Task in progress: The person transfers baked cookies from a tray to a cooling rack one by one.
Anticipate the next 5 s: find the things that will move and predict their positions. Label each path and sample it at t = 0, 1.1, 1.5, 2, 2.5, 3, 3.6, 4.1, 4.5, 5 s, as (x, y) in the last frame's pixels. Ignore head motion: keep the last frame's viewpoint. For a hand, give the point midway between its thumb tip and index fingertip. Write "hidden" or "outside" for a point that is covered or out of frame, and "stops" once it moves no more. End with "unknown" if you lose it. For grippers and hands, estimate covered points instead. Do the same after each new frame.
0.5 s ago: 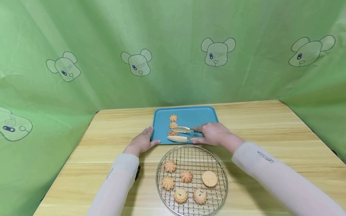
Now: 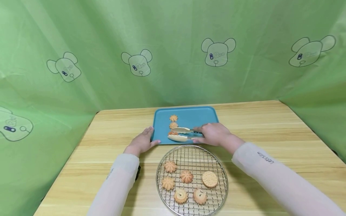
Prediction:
metal tongs with cream tips: (188, 135) (194, 133) (200, 136) (208, 142) (216, 148) (223, 153) (227, 155) (228, 156) (227, 156) (224, 152)
pretzel-shaped cookie: (173, 134) (175, 129) (180, 134) (187, 141) (192, 149) (200, 156) (204, 160) stops
right hand: (201, 134) (207, 133) (215, 136) (223, 142) (231, 147) (238, 151) (242, 154) (243, 155) (243, 153) (239, 150)

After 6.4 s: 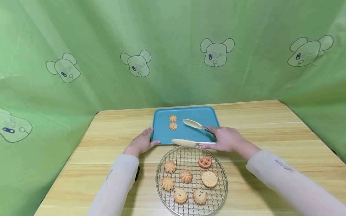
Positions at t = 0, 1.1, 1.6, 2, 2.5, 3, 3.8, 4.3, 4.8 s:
metal tongs with cream tips: (198, 136) (188, 130) (187, 129) (187, 129) (190, 129) (196, 128) (206, 132) (208, 138) (210, 142)
round swirl cookie: (173, 126) (173, 126) (173, 126) (173, 125) (175, 124) (180, 123) (188, 127) (188, 133) (188, 141)
right hand: (212, 135) (201, 130) (199, 130) (199, 130) (202, 130) (209, 129) (220, 132) (224, 138) (226, 142)

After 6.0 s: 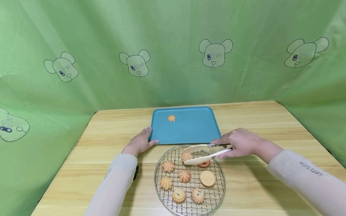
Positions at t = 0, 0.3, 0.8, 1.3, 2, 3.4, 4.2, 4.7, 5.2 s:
metal tongs with cream tips: (209, 152) (209, 153) (210, 154) (206, 150) (199, 143) (187, 126) (184, 124) stops
round swirl cookie: (187, 157) (187, 159) (188, 162) stops
right hand: (223, 149) (222, 150) (223, 151) (220, 146) (212, 141) (200, 126) (196, 126) stops

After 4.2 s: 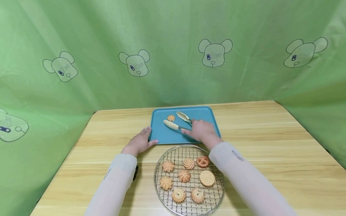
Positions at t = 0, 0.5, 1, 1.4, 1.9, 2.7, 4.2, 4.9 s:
metal tongs with cream tips: (183, 124) (183, 123) (183, 123) (183, 123) (185, 122) (192, 123) (203, 142) (200, 149)
star-shaped ridged cookie: (171, 118) (171, 118) (171, 118) (172, 117) (173, 116) (177, 116) (179, 141) (176, 151)
right hand: (196, 126) (195, 126) (194, 125) (194, 125) (197, 124) (205, 124) (219, 142) (215, 147)

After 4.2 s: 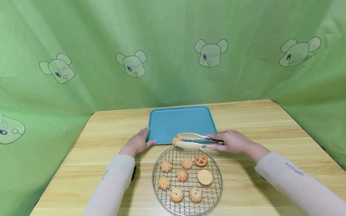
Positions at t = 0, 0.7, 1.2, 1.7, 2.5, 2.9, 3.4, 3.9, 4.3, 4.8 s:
metal tongs with cream tips: (200, 141) (197, 148) (198, 149) (198, 148) (195, 143) (194, 137) (196, 130) (202, 124) (208, 120) (217, 117)
star-shaped ridged cookie: (177, 141) (174, 151) (174, 153) stops
right hand: (216, 141) (212, 146) (211, 146) (212, 145) (208, 142) (207, 136) (209, 130) (215, 124) (220, 121) (229, 119)

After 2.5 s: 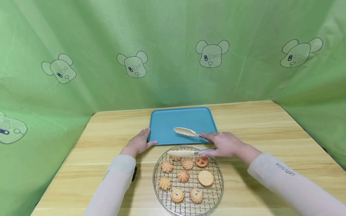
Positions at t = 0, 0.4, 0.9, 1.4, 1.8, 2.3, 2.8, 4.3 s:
metal tongs with cream tips: (196, 144) (195, 138) (197, 131) (203, 124) (209, 120) (218, 118) (228, 118) hidden
right hand: (209, 142) (208, 137) (209, 131) (216, 125) (221, 122) (230, 120) (238, 121) unknown

